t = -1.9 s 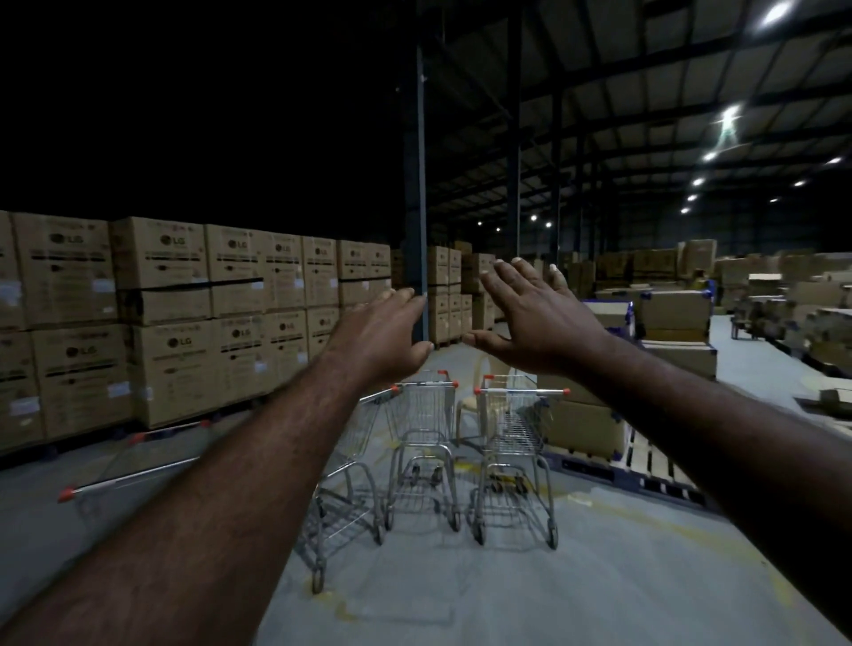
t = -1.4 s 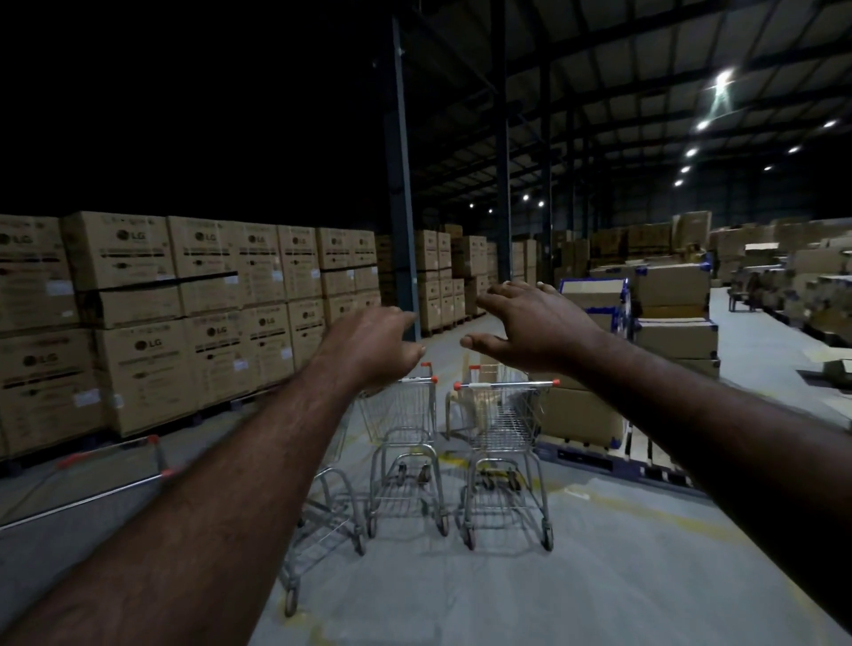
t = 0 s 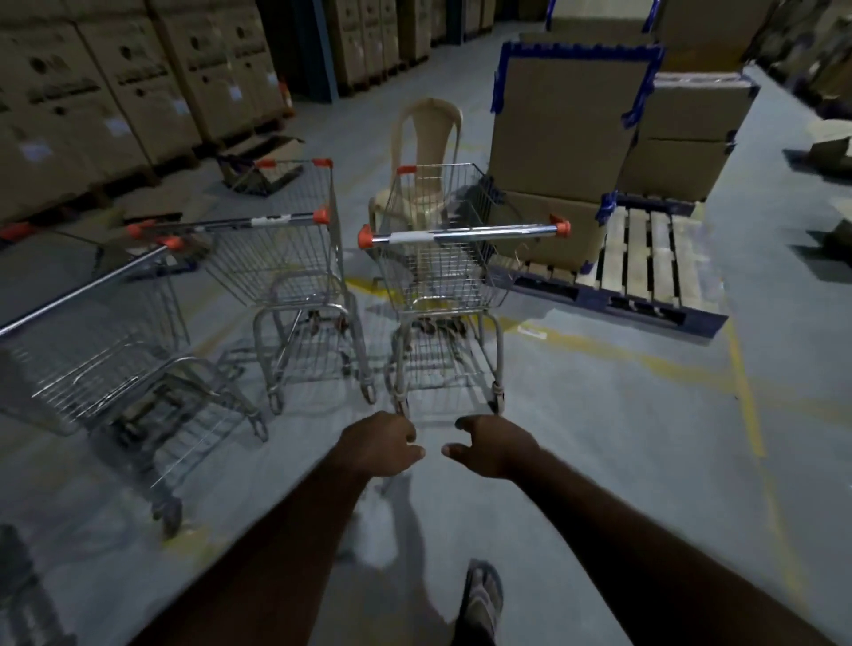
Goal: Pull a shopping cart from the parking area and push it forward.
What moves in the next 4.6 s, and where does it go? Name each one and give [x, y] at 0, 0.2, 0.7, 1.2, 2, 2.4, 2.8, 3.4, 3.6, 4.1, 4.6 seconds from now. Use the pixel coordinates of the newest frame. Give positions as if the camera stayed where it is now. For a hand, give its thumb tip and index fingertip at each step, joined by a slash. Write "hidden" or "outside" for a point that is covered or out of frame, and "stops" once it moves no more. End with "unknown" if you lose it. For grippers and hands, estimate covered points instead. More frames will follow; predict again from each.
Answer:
metal shopping cart with red corners: [446, 264] [446, 264] [446, 248] [455, 260] [485, 280] [520, 292] [574, 312] [663, 386] [699, 427] [800, 579] outside
left hand: [425, 447]/[410, 446] [420, 369]/[407, 373] [433, 232]/[429, 231] [442, 232]/[430, 243] [436, 265]/[426, 271] [446, 271]/[436, 277] [478, 269]/[462, 278] [516, 301]/[506, 303] [533, 323]/[524, 326] [602, 411]/[582, 407] [745, 598]/[704, 556]
right hand: [441, 444]/[461, 419] [452, 365]/[465, 347] [452, 234]/[460, 232] [445, 221]/[464, 248] [443, 257]/[467, 284] [450, 270]/[482, 299] [473, 266]/[500, 309] [511, 304]/[522, 348] [524, 322]/[534, 380] [572, 408]/[575, 500] [703, 591]/outside

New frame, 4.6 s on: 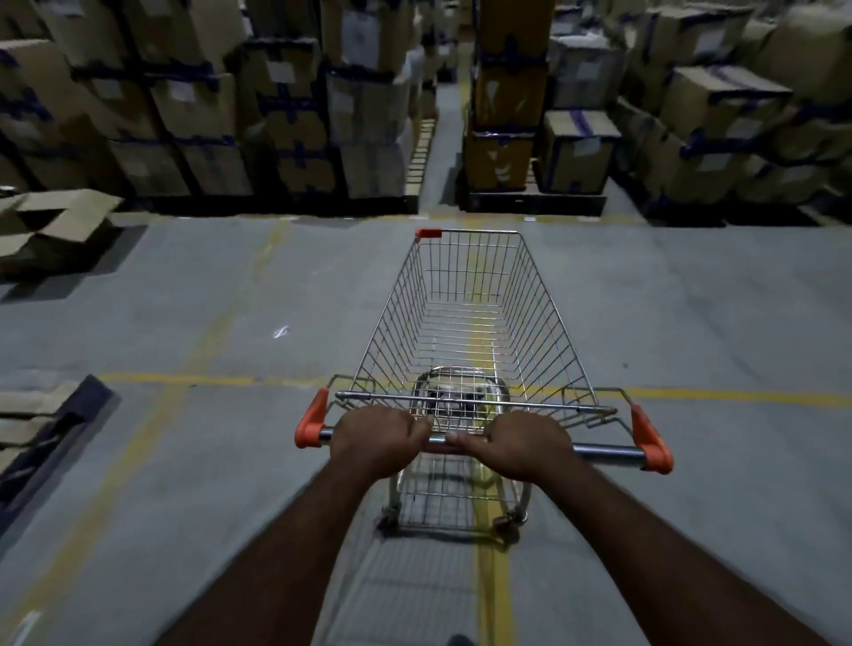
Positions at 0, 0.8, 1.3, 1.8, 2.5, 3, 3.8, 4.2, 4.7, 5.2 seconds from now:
metal shopping cart with red corners: [466, 344] [657, 333] [736, 356] outside outside outside outside outside outside outside
left hand: [430, 414]/[400, 434] [594, 376]/[550, 380] [657, 380]/[617, 378] [789, 381]/[725, 374] outside outside outside outside outside outside
right hand: [448, 439]/[497, 457] [601, 396]/[640, 445] [654, 396]/[694, 461] [785, 394]/[824, 466] outside outside outside outside outside outside

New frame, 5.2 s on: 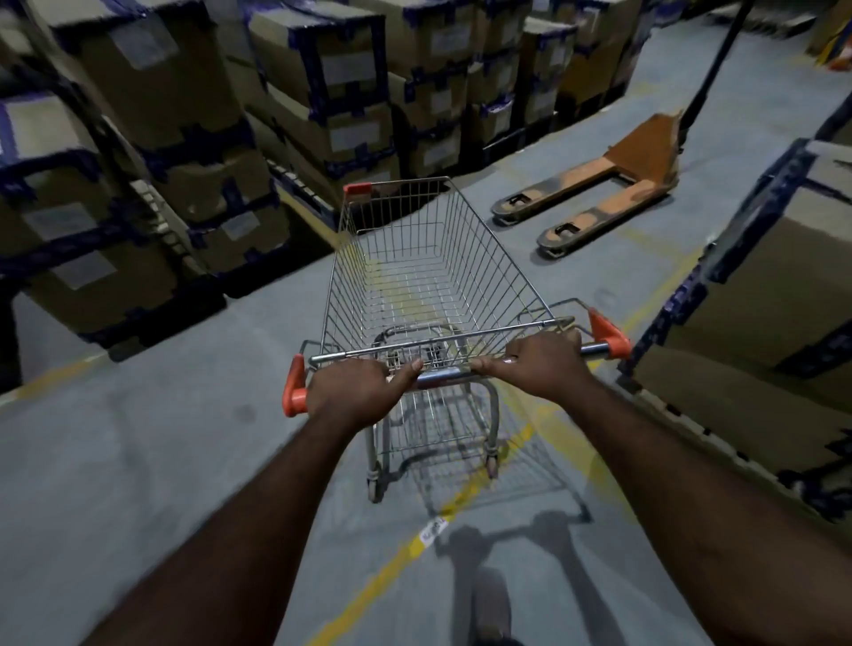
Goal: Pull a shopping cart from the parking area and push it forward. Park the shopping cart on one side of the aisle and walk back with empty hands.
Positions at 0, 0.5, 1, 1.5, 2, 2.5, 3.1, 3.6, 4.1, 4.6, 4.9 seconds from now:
metal shopping cart with red corners: [417, 296] [420, 205] [396, 165] [407, 146] [433, 134] [447, 171] [447, 171] hidden hidden hidden hidden
left hand: [422, 365]/[375, 393] [447, 254]/[421, 279] [442, 196]/[428, 217] [444, 174]/[429, 198] [441, 164]/[427, 171] [443, 326]/[435, 334] outside outside unknown
right hand: [472, 365]/[514, 368] [482, 245]/[512, 251] [467, 184]/[487, 187] [460, 161]/[472, 171] [441, 156]/[438, 155] [438, 315]/[424, 315] outside/[459, 632] outside unknown

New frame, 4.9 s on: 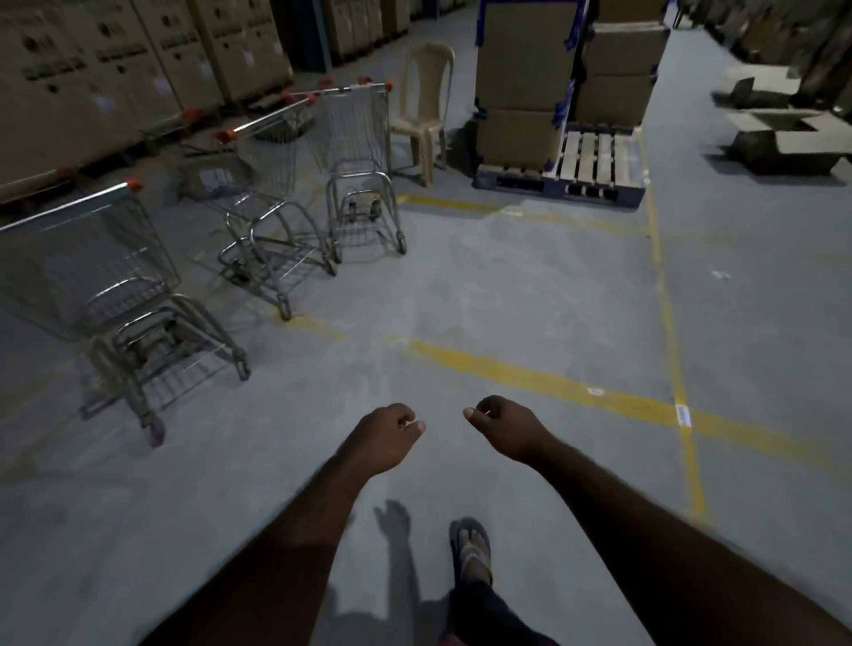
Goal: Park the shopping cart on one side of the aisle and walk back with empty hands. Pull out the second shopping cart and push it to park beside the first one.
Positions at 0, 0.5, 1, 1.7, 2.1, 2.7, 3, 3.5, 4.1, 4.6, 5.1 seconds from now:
metal shopping cart with red corners: [355, 149] [355, 149] [355, 149] [355, 149] [355, 149] [331, 72] [331, 66] [338, 67] [361, 65] [386, 63] [410, 64]
left hand: [422, 422]/[412, 422] [395, 262]/[388, 270] [360, 185]/[356, 193] [350, 119]/[347, 124] [338, 86]/[337, 89] [335, 90]/[332, 97] [333, 80]/[327, 97] [342, 85]/[334, 97] [360, 84]/[351, 95] [380, 82]/[372, 93] [399, 84]/[392, 94]
right hand: [465, 408]/[477, 418] [418, 256]/[428, 270] [373, 178]/[381, 191] [363, 112]/[370, 121] [348, 84]/[353, 88] [343, 86]/[353, 98] [341, 80]/[356, 91] [347, 79]/[363, 92] [364, 79]/[381, 93] [383, 77]/[402, 96] [403, 80]/[419, 96]

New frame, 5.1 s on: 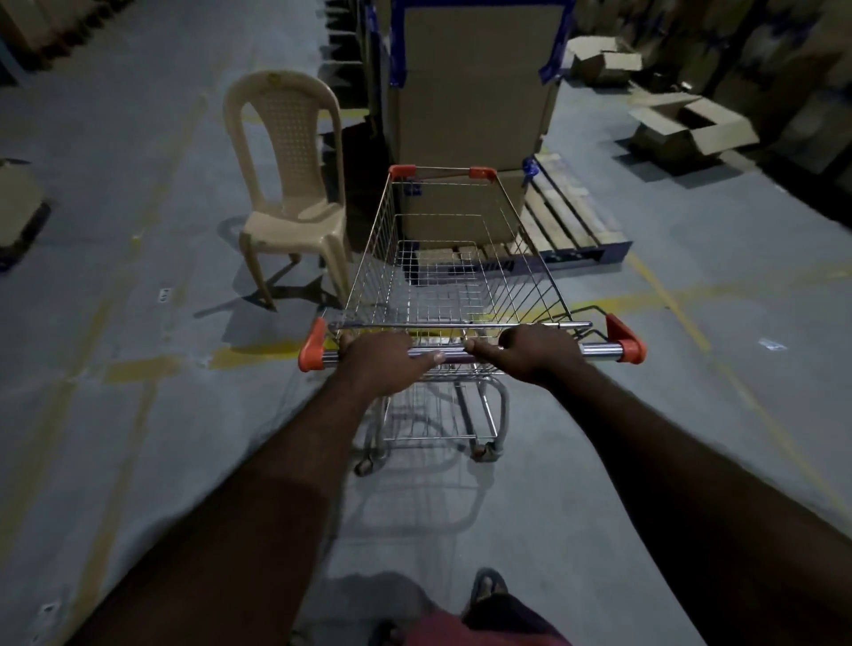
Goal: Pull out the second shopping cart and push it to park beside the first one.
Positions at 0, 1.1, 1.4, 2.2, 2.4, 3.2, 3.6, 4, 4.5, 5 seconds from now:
metal shopping cart with red corners: [446, 273] [593, 276] [647, 285] [818, 341] outside outside outside outside outside hidden
left hand: [444, 351]/[407, 363] [586, 332]/[540, 334] [647, 328]/[574, 336] [775, 362]/[697, 352] [794, 373]/[719, 349] outside outside outside outside outside
right hand: [464, 347]/[509, 364] [608, 328]/[644, 377] [647, 338]/[683, 388] [779, 369]/[803, 440] [813, 374]/[825, 453] outside outside outside outside unknown

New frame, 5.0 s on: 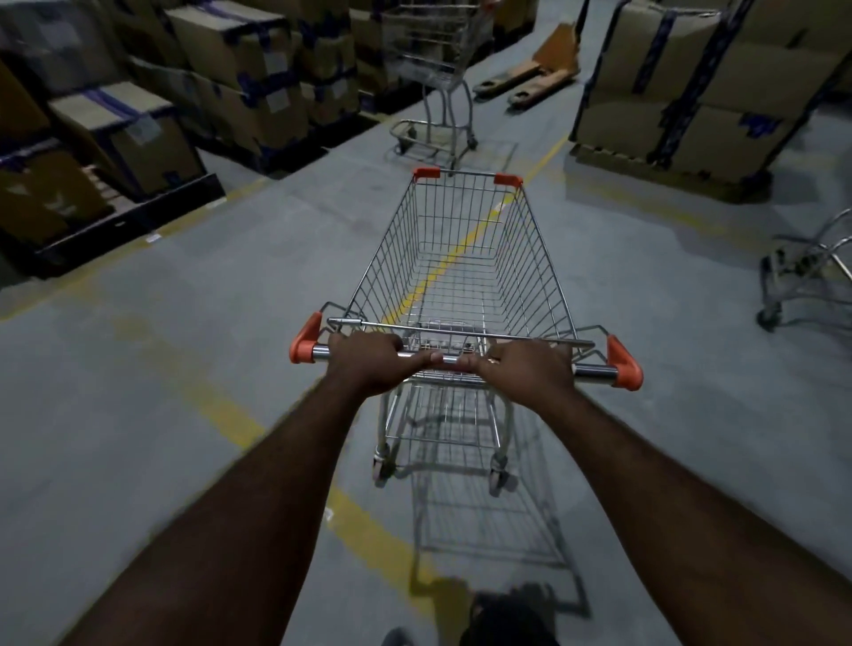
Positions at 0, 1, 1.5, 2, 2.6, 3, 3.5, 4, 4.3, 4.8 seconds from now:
metal shopping cart with red corners: [457, 280] [520, 129] [506, 82] [507, 57] [496, 35] [468, 25] [442, 16] [422, 7] [412, 2] outside
left hand: [442, 357]/[389, 372] [508, 171]/[473, 185] [506, 114]/[479, 128] [511, 81]/[488, 95] [509, 55]/[489, 73] [487, 43]/[468, 61] [461, 32]/[444, 50] [439, 18]/[425, 38] [429, 14]/[416, 32] [421, 15]/[414, 27]
right hand: [458, 355]/[486, 363] [518, 169]/[526, 186] [515, 110]/[524, 130] [516, 82]/[525, 98] [512, 58]/[519, 71] [489, 43]/[495, 56] [464, 26]/[468, 45] [441, 17]/[444, 33] [432, 13]/[434, 26] [427, 9]/[427, 22]

